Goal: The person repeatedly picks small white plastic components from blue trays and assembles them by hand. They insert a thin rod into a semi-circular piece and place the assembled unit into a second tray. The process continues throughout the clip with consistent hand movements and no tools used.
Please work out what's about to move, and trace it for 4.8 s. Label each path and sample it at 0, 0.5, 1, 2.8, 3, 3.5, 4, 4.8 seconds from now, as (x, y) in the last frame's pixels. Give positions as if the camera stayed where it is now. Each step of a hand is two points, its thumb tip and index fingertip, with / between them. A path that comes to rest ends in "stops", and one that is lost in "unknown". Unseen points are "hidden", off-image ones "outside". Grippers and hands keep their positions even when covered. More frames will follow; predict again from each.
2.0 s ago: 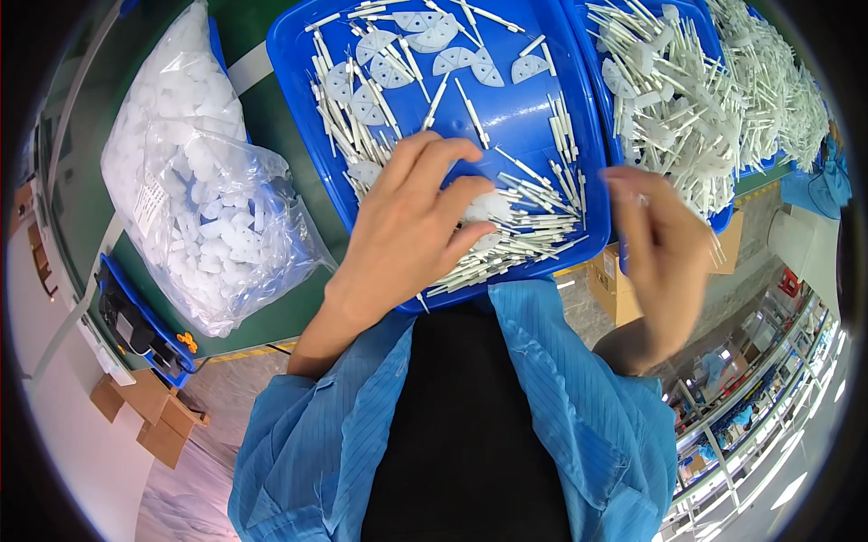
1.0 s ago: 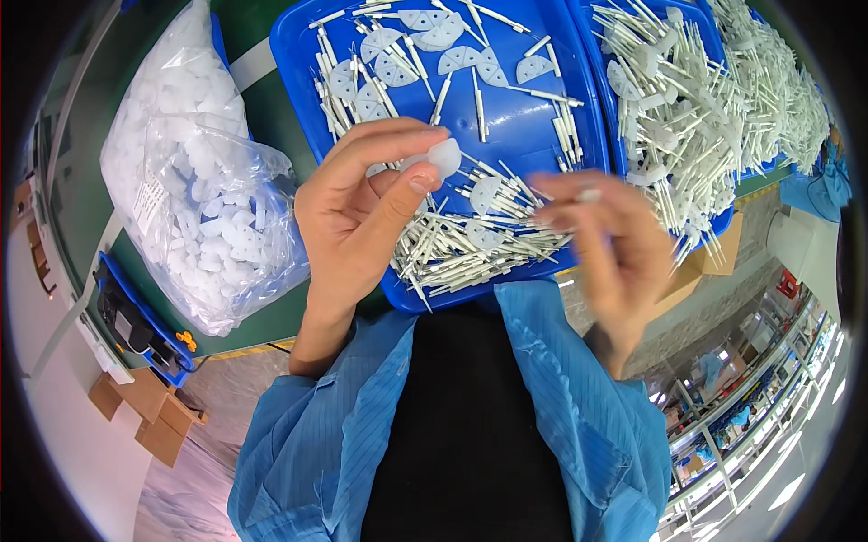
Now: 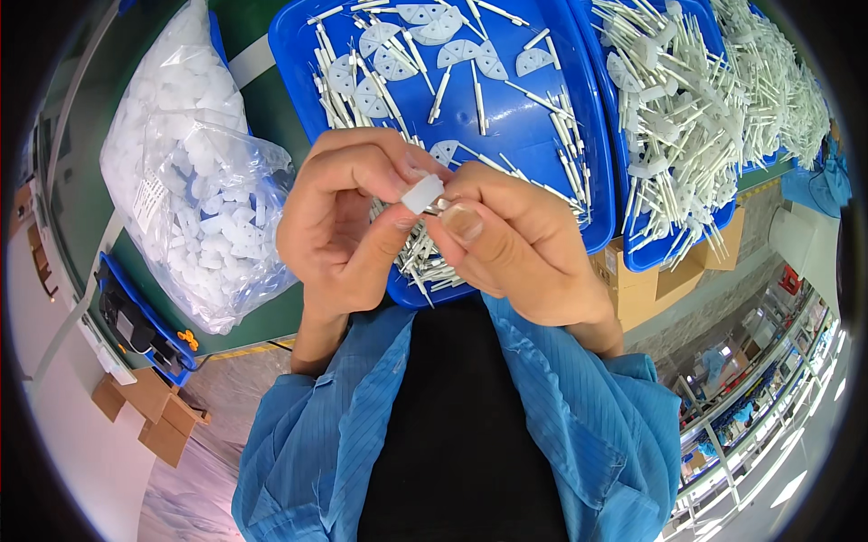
white semicircular plastic piece: (422, 194) (449, 218) (434, 187) (435, 200) (404, 186) (354, 162) (384, 164) (397, 153)
thin white rod: (442, 206) (461, 236) hidden hidden hidden (389, 200) (380, 238) (404, 221)
thin white rod: hidden hidden hidden hidden hidden (538, 100) (498, 122) (433, 177)
left hand: (408, 199)/(393, 182) (428, 226)/(404, 197) (466, 224)/(417, 159) (448, 223)/(445, 215) (425, 223)/(415, 217) (341, 187)/(324, 151) (353, 179)/(367, 144) (365, 174)/(379, 142)
right hand: (436, 236)/(431, 225) (427, 246)/(432, 225) (446, 223)/(444, 186) (448, 190)/(442, 218) (480, 127)/(471, 110) (509, 169)/(488, 153) (522, 135)/(533, 130) (442, 200)/(435, 191)

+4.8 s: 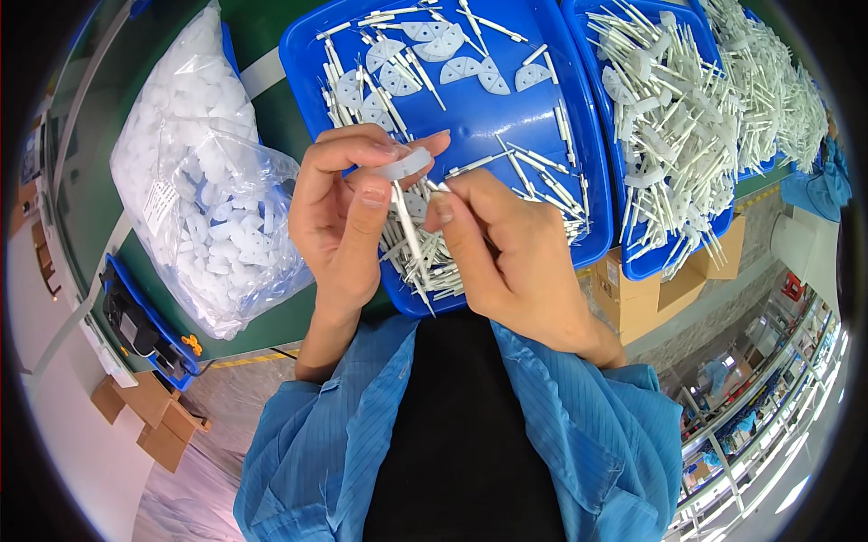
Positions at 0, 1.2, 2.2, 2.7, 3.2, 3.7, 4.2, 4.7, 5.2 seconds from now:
white semicircular plastic piece: (403, 165) (458, 231) (414, 194) (415, 163) (416, 159) (417, 204) (443, 219) (445, 213) (464, 204)
thin white rod: (408, 229) (397, 246) (416, 273) (404, 240) (413, 237) (421, 269) hidden hidden hidden
thin white rod: (437, 188) hidden (434, 265) (421, 232) (430, 225) (436, 273) hidden hidden hidden
thin white rod: hidden hidden (545, 139) (453, 208) (449, 184) (438, 212) hidden hidden hidden
left hand: (373, 184)/(386, 154) (467, 268)/(444, 212) (382, 223)/(379, 166) (379, 179)/(382, 145) (394, 181)/(389, 149) (416, 222)/(393, 185) (453, 247)/(418, 193) (451, 242)/(428, 188) (456, 224)/(436, 211)
right hand: (445, 211)/(439, 202) (450, 253)/(454, 225) (563, 148)/(575, 152) (453, 223)/(458, 193) (450, 204)/(456, 191) (437, 231)/(432, 217) (430, 236)/(446, 213) (450, 227)/(447, 197) (442, 222)/(438, 186)

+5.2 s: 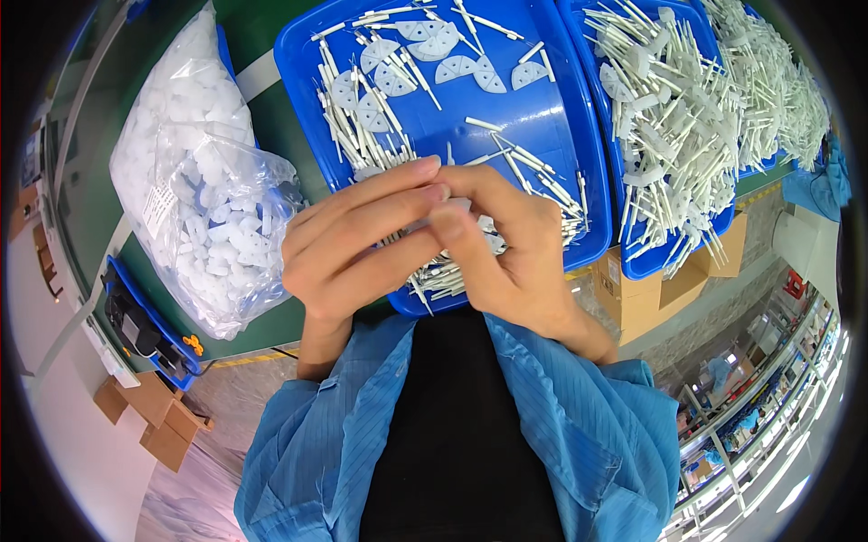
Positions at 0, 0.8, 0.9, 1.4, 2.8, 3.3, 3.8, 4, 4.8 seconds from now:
white semicircular plastic piece: (454, 66) (454, 66) (454, 66) (427, 88) (369, 197) (355, 197) (341, 197) (345, 196) (350, 196)
thin white rod: (471, 165) (471, 165) (471, 165) (457, 170) (443, 158) stops
left hand: (449, 225)/(428, 214) (441, 134)/(447, 79) (448, 101)/(465, 60) (419, 106)/(420, 74) (332, 188)/(389, 180) (351, 179)/(386, 178) (355, 181)/(388, 179) (365, 184)/(391, 182) (368, 184)/(392, 181)
right hand: (435, 225)/(431, 188) (642, 178)/(628, 151) (568, 191)/(544, 181) (477, 177)/(474, 164) (471, 163)/(459, 153) (457, 202)/(466, 191) (466, 177)/(484, 172) (471, 173)/(485, 159) (460, 214)/(465, 200)

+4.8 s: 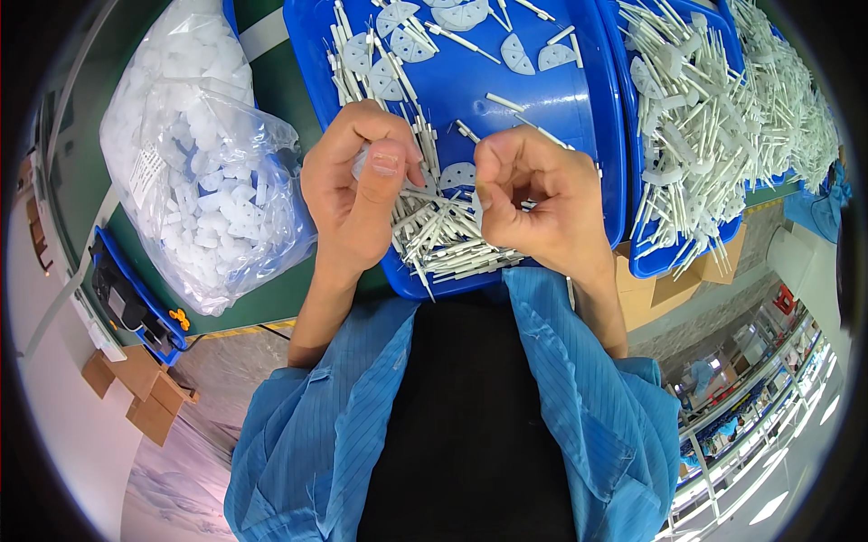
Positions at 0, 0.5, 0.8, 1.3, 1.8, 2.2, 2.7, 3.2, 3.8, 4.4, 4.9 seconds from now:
white semicircular plastic piece: (361, 164) (376, 153) (367, 139) (348, 116) (408, 159) (433, 152) (424, 113) (438, 111) (439, 128) (455, 187) (476, 179)
thin white rod: (468, 133) (468, 133) (480, 141) (476, 189) (483, 154) (504, 146) (447, 156) (449, 156) (464, 147) (467, 206) hidden
left hand: (383, 152)/(406, 152) (454, 143)/(413, 107) (451, 136)/(420, 77) (392, 105)/(393, 73) (359, 106)/(437, 70) (436, 201)/(417, 110) (403, 127)/(411, 85) (416, 135)/(414, 87) (428, 162)/(407, 122) (448, 190)/(426, 166) (482, 225)/(460, 143)
right hand: (476, 194)/(482, 179) (481, 159)/(508, 138) (478, 144)/(488, 129) (466, 198)/(479, 173) (439, 179)/(458, 119) (450, 184)/(444, 136) (438, 179)/(455, 159) (446, 177)/(459, 161) (462, 173)/(464, 158) (451, 221)/(456, 201) (476, 211)/(481, 170)

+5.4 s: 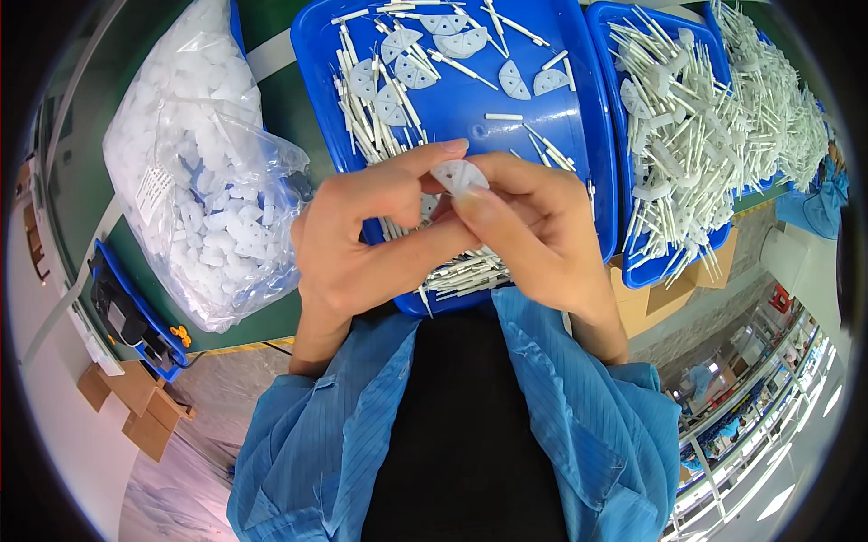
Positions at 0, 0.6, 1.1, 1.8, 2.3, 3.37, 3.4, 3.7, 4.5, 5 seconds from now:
white semicircular plastic piece: (460, 178) (404, 201) (394, 136) (430, 146) (439, 169) (461, 219) (461, 220) (469, 213) (473, 187) (432, 144)
thin white rod: hidden (405, 266) (393, 217) (434, 214) (450, 234) (411, 244) (411, 244) (424, 246) (458, 252) (416, 218)
thin white rod: (462, 69) (460, 131) (458, 192) (450, 178) (460, 183) hidden hidden hidden (479, 256) (432, 212)
thin white rod: hidden hidden hidden hidden hidden hidden hidden hidden (545, 144) (467, 173)
left hand: (454, 222)/(468, 220) (377, 243)/(374, 175) (354, 147)/(372, 121) (397, 172)/(389, 140) (431, 198)/(415, 153) (469, 258)/(452, 184) (470, 255)/(454, 183) (482, 250)/(467, 182) (457, 208)/(445, 165) (396, 158)/(396, 124)
right hand: (462, 214)/(447, 202) (461, 120)/(456, 100) (459, 205)/(450, 169) (458, 205)/(456, 194) (453, 208)/(458, 187) (461, 240)/(465, 213) (460, 241)/(464, 213) (467, 239)/(469, 211) (560, 164)/(571, 163) (478, 196)/(502, 162)

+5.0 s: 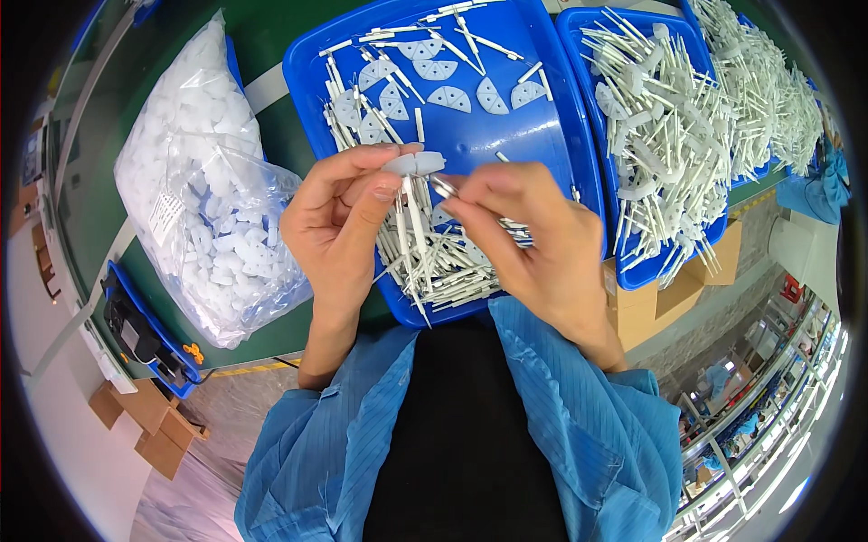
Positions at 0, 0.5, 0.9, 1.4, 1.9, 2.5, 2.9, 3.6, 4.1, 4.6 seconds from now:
white semicircular plastic piece: (414, 164) (413, 166) (419, 172) (418, 181) (409, 199) (428, 215) (448, 238) (455, 225) (433, 181) (429, 186)
thin white rod: (403, 233) (411, 231) (416, 231) (430, 230) (422, 254) hidden hidden hidden hidden hidden
thin white rod: (416, 226) (426, 225) (427, 226) (442, 232) hidden hidden hidden hidden hidden hidden
thin white rod: (446, 188) (456, 184) (460, 190) (445, 186) (434, 205) (444, 222) hidden hidden (443, 209) hidden
left hand: (381, 179)/(380, 148) (385, 187)/(380, 156) (391, 199)/(384, 169) (396, 214)/(384, 175) (410, 228)/(385, 190) (436, 254)/(409, 213) (462, 265)/(442, 206) (458, 248)/(439, 213) (416, 211)/(406, 178) (409, 213)/(406, 178)
right hand: (459, 209)/(477, 176) (447, 205)/(460, 192) (451, 209)/(463, 203) (441, 207)/(449, 195) (433, 227)/(427, 211) (434, 238)/(438, 210) (453, 252)/(454, 211) (482, 194)/(451, 205) (436, 236)/(465, 204) (450, 223)/(455, 206)

